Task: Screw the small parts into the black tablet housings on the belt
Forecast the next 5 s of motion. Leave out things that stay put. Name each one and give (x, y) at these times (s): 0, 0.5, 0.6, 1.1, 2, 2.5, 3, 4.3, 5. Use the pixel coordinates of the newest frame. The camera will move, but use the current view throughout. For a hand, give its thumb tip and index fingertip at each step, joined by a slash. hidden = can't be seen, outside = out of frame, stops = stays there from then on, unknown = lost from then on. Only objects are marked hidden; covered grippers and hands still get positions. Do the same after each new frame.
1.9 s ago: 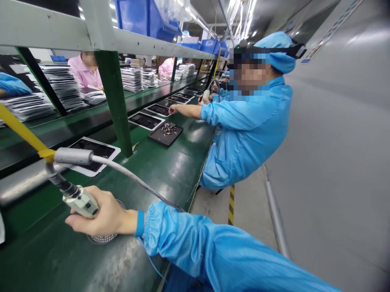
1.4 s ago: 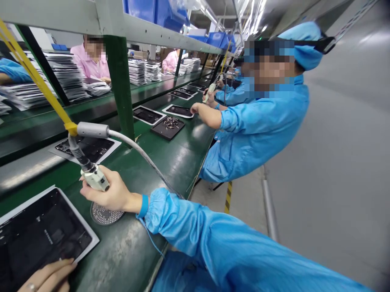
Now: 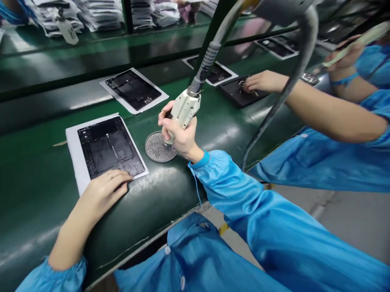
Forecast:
pale green electric screwdriver: (185, 109) (182, 110) (183, 110) (182, 113) (186, 111) (159, 125) (150, 137) (151, 134) (170, 117)
black tablet housing on white sheet: (110, 149) (113, 155) stops
small black plastic part: hidden hidden hidden (130, 163) (139, 171) (142, 167) (146, 172) stops
left hand: (126, 183)/(131, 180) (127, 169)/(130, 162) (127, 164)/(128, 156) (130, 164)/(131, 161) (141, 170)/(141, 168) (144, 173)/(142, 166) (135, 179)/(146, 174) (129, 178)/(145, 175) (127, 176)/(141, 175)
right hand: (163, 117)/(163, 111) (163, 121)/(161, 114) (163, 121)/(161, 115) (159, 126)/(162, 118) (161, 125)/(164, 114) (130, 147)/(133, 131) (125, 158)/(127, 142) (124, 158)/(125, 141) (146, 133)/(149, 123)

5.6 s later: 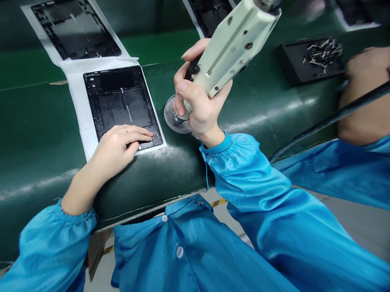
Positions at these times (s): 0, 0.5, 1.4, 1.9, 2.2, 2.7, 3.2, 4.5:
pale green electric screwdriver: (235, 49) (206, 66) (177, 78) (213, 81) (224, 75) (207, 91) (209, 95) (241, 53)
black tablet housing on white sheet: (121, 109) (118, 113) (115, 116) (79, 130) (102, 60) outside (46, 20) (46, 20)
black tablet housing on white sheet: (75, 28) (75, 28) (75, 28) (75, 28) (75, 28) (75, 28) hidden (97, 122)
small black plastic part: (156, 139) (156, 139) (156, 139) (147, 141) hidden hidden hidden hidden
left hand: (136, 141)/(152, 142) (136, 140)/(154, 141) (125, 134)/(147, 129) (97, 144)/(88, 150) (93, 100)/(78, 92) (86, 54)/(60, 31) unknown
right hand: (193, 79)/(183, 61) (155, 101)/(160, 75) (136, 114)/(143, 94) (153, 99)/(166, 78) (168, 89)/(179, 69) (159, 104)/(168, 83) (160, 107)/(170, 87) (178, 75)/(190, 57)

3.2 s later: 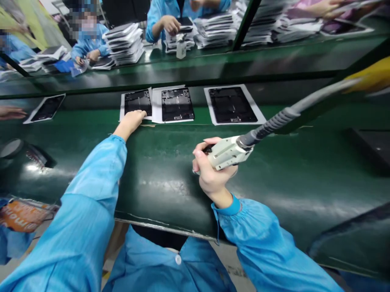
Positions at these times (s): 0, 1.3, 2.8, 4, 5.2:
pale green electric screwdriver: (229, 152) (250, 137) (258, 130) (264, 134) (256, 139)
black tablet housing on white sheet: hidden (161, 150) (185, 150) (179, 151) (173, 148)
small black plastic part: hidden hidden (169, 162) (168, 159) (186, 168)
right hand: (197, 151)/(205, 142) (211, 139)/(221, 131) (225, 135)/(228, 128) (219, 138)/(229, 131) (224, 140)/(227, 130)

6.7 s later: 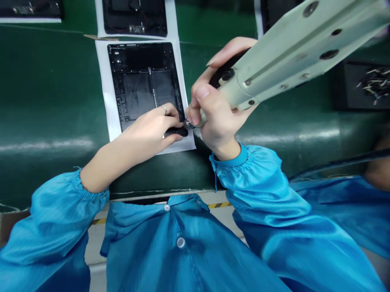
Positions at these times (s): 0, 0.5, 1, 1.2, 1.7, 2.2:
pale green electric screwdriver: (296, 50) (272, 47) outside (362, 18) (348, 22) outside
black tablet housing on white sheet: (146, 89) (147, 87) (155, 84) (155, 82) (154, 83) (151, 87)
left hand: (179, 136)/(183, 129) (177, 131)/(179, 129) (174, 128)/(177, 127) stops
right hand: (201, 85)/(209, 69) (186, 92)/(205, 58) (270, 50)/(300, 13) (262, 68)/(279, 28) (238, 66)/(259, 41) (259, 61)/(288, 14)

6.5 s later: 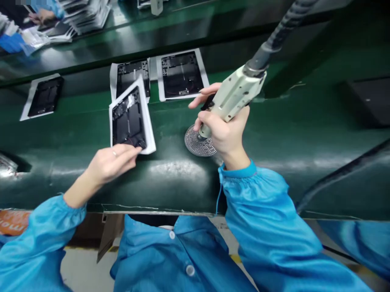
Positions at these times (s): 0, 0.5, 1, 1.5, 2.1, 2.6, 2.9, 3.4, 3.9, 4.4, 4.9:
pale green electric screwdriver: (236, 93) (243, 96) (239, 101) (235, 102) (247, 102) (245, 107) (233, 111) (216, 121) (201, 128) (207, 124) (202, 127)
black tablet housing on white sheet: (129, 120) (157, 140) (157, 141) (156, 140) (156, 141) (156, 140) (157, 140) (156, 137) (157, 134) stops
small black plastic part: hidden hidden (153, 154) (165, 161) (177, 162) (180, 167) (181, 167) (180, 165) (184, 160) stops
left hand: (133, 156)/(139, 149) (166, 164)/(171, 163) (156, 158)/(153, 155) (172, 166)/(160, 161) (176, 166)/(178, 160) (179, 165)/(181, 167) (183, 169)/(185, 166) (174, 171)/(176, 165) (176, 167)/(183, 161) (176, 166)/(184, 163) (176, 169)/(185, 163)
right hand: (194, 114)/(202, 95) (204, 113)/(207, 104) (201, 119)/(203, 108) (206, 125)/(204, 110) (208, 112)/(215, 98) (206, 115)/(214, 100) (207, 124)/(210, 104) (190, 132)/(197, 112) (177, 147)/(182, 126) (175, 145)/(182, 124) (174, 145)/(178, 133)

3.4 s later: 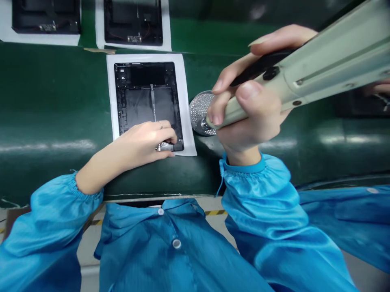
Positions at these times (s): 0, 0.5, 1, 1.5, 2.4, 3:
pale green electric screwdriver: (326, 63) (288, 78) (281, 77) (275, 81) (345, 36) (325, 43)
small black plastic part: (177, 144) (182, 138) stops
left hand: (169, 152)/(172, 145) (171, 146)/(179, 139) (172, 146)/(181, 142) (171, 149)/(182, 142) (173, 140)/(176, 142) (173, 139)/(175, 142)
right hand: (244, 91)/(260, 51) (209, 119)/(220, 79) (194, 117)/(209, 80) (201, 116)/(199, 96) (257, 59)/(261, 43) (235, 76)/(241, 58)

